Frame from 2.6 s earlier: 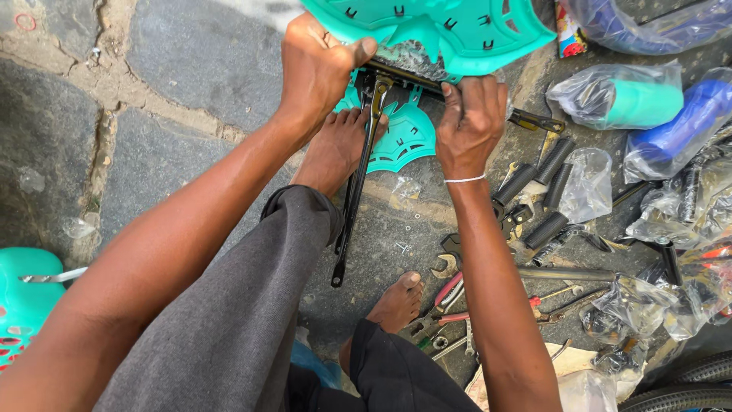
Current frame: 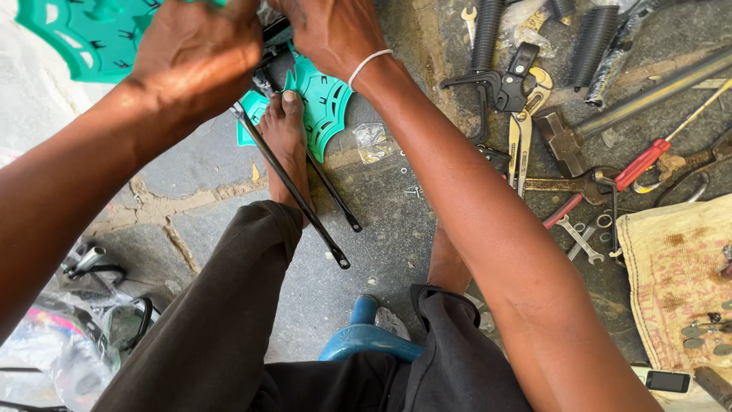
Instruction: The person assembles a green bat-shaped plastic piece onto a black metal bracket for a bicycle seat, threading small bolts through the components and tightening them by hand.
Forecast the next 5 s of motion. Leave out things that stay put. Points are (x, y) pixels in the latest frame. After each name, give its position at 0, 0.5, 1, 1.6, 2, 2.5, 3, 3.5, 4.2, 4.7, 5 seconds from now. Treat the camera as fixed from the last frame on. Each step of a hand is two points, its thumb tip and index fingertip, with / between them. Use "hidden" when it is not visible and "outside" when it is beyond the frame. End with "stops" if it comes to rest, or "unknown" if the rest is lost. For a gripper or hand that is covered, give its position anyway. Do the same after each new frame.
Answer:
green bat-shaped plastic panel: (101, 34) (101, 31) (122, 38) (191, 67) (280, 6) (282, 14) (282, 10) (282, 5) (259, 31) (187, 87) (256, 151)
black metal bracket with bubble-wrapped seat: (263, 40) (276, 34) (256, 43) (254, 61) (252, 59) (260, 56) (273, 40) (257, 59) (254, 70) (217, 84) (207, 78)
left hand: (238, 40)/(238, 25) (254, 37)/(252, 22) (193, 109)/(198, 68) (216, 112)/(208, 102) (223, 104)/(223, 100) (219, 97)/(225, 98) (224, 98)/(226, 101) (223, 100)/(228, 102) (224, 110)/(231, 112) (207, 115)/(219, 109) (167, 146)/(201, 124)

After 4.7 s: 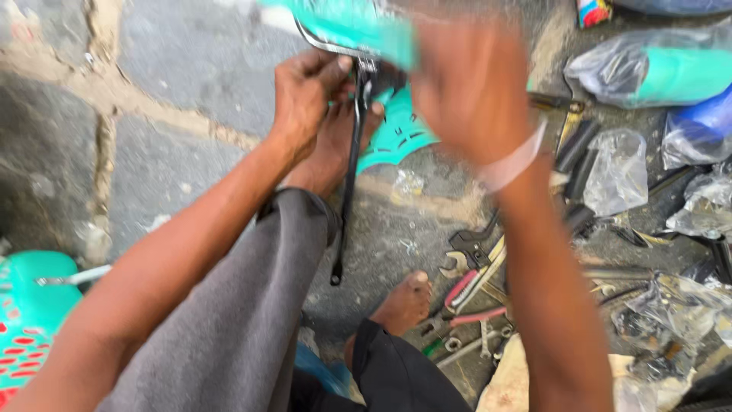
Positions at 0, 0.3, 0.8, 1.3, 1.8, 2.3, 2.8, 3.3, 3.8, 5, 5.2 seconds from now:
green bat-shaped plastic panel: (349, 25) (397, 136) (371, 148) (394, 156) (351, 172) (360, 168) (347, 157) (343, 156) (366, 152) (364, 138) (361, 135)
black metal bracket with bubble-wrapped seat: (377, 48) (419, 53) (379, 73) (385, 61) (340, 42) (360, 46) (358, 42) (352, 43) (353, 62) (355, 40) (356, 38)
left hand: (345, 61)/(351, 64) (325, 66)/(356, 72) (317, 110)/(328, 81) (341, 112)/(346, 62) (320, 116)/(330, 74) (341, 84)/(338, 81) (335, 88)/(341, 82) (332, 92)/(341, 84) (322, 78)/(320, 73) (317, 61)/(316, 66) (315, 60)/(315, 66)

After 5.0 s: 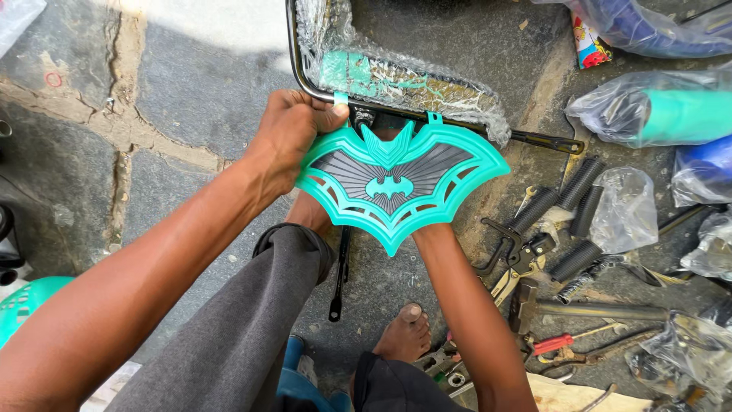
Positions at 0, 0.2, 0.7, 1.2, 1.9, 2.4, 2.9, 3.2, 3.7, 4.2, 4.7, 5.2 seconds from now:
green bat-shaped plastic panel: (391, 183) (388, 179) (385, 181) (366, 178) stops
left hand: (346, 110)/(345, 115) (343, 109)/(343, 113) (344, 108)/(345, 110) (333, 102)/(326, 80) (335, 102)/(324, 76) (338, 103)/(326, 77) (335, 104)/(321, 79) (338, 103)/(328, 77) stops

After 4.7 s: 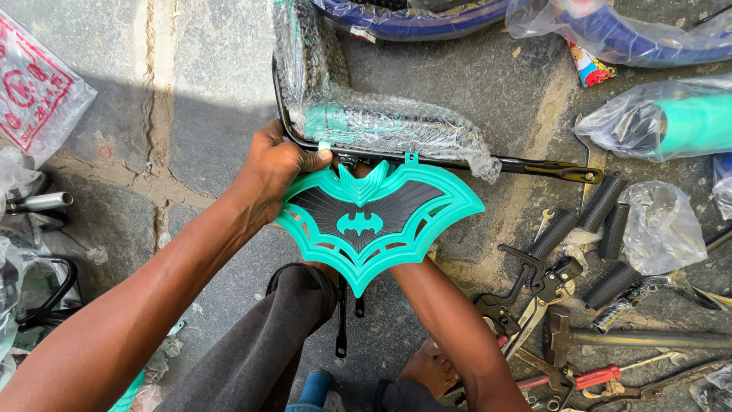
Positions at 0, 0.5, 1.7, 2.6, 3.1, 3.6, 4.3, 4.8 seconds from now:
green bat-shaped plastic panel: (364, 220) (364, 221) (362, 222) (366, 224) (364, 224) (364, 223) (388, 227) (394, 237)
black metal bracket with bubble-wrapped seat: (367, 128) (367, 130) (367, 130) (370, 133) (370, 132) (371, 132) (391, 147) (387, 148)
left hand: (329, 156)/(321, 131) (328, 156)/(320, 130) (325, 160)/(325, 150) (330, 159)/(334, 157) (329, 161)/(333, 159) (329, 163)/(332, 156) (439, 188)/(406, 175) (437, 232)/(401, 201)
right hand: (353, 172)/(355, 170) (355, 170)/(356, 169) (355, 169)/(356, 168) (355, 170)/(357, 168) (353, 171)/(356, 169) (350, 170)/(353, 169) (476, 318)/(482, 314) (448, 321)/(453, 312)

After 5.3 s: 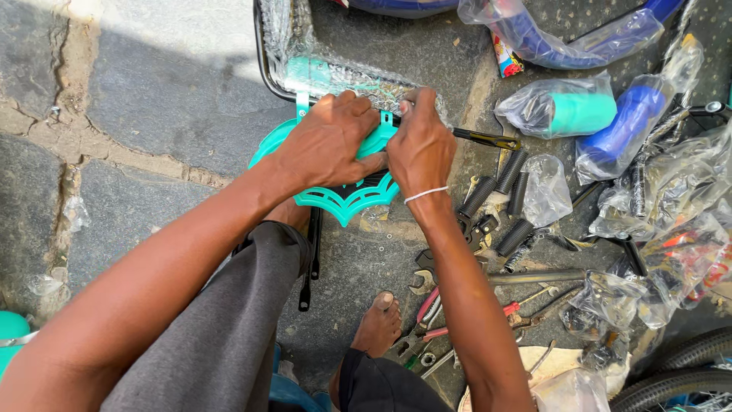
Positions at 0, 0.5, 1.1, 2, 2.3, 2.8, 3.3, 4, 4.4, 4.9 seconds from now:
green bat-shaped plastic panel: (340, 169) (324, 167) (332, 173) (329, 164) (327, 163) (315, 161) (322, 158) (327, 157) (308, 159) (301, 156)
black metal bracket with bubble-wrapped seat: (349, 82) (346, 86) (346, 86) (338, 74) (340, 66) (328, 70) (334, 66) (341, 62) (329, 59) (328, 54)
left hand: (388, 164)/(369, 132) (371, 174)/(363, 144) (368, 176)/(367, 145) (369, 132)/(358, 126) (374, 109)/(352, 117) (365, 117)/(346, 116) (370, 111)/(354, 105) (365, 113)/(346, 133) (357, 113)/(334, 130) (356, 116)/(333, 130)
right hand: (408, 103)/(415, 98) (409, 121)/(413, 118) (415, 135)/(420, 127) (414, 138)/(412, 132) (384, 140)/(371, 136) (365, 128)/(355, 118) (377, 127)/(354, 118) (379, 131)/(352, 115) (342, 112)/(341, 106) (344, 111)/(339, 106)

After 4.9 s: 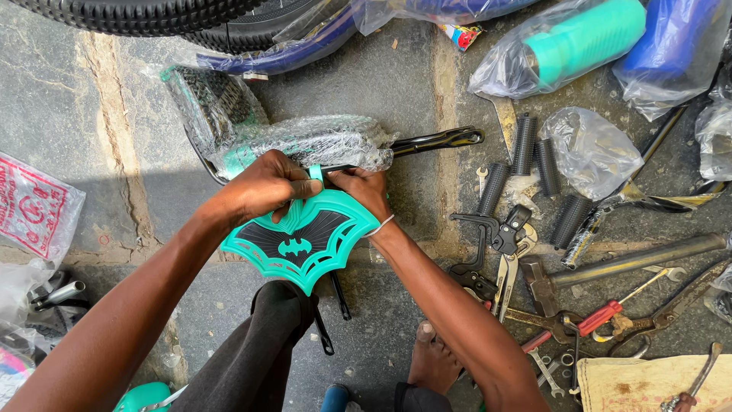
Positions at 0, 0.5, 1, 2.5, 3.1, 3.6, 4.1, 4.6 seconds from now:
green bat-shaped plastic panel: (297, 238) (306, 235) (304, 229) (306, 233) (304, 233) (309, 233) (309, 235) (312, 241)
black metal bracket with bubble-wrapped seat: (284, 145) (284, 152) (286, 154) (286, 154) (284, 154) (289, 161) stops
left hand: (321, 188)/(309, 208) (316, 188)/(306, 192) (318, 184)/(330, 191) (315, 185)/(319, 194) (314, 184)/(325, 194) (321, 187)/(323, 202) stops
right hand: (331, 174)/(326, 172) (341, 196)/(324, 184) (345, 199)/(324, 182) (345, 206)/(322, 186) (344, 201)/(330, 198) (429, 290)/(432, 283) (417, 311)/(418, 302) (341, 186)/(333, 181)

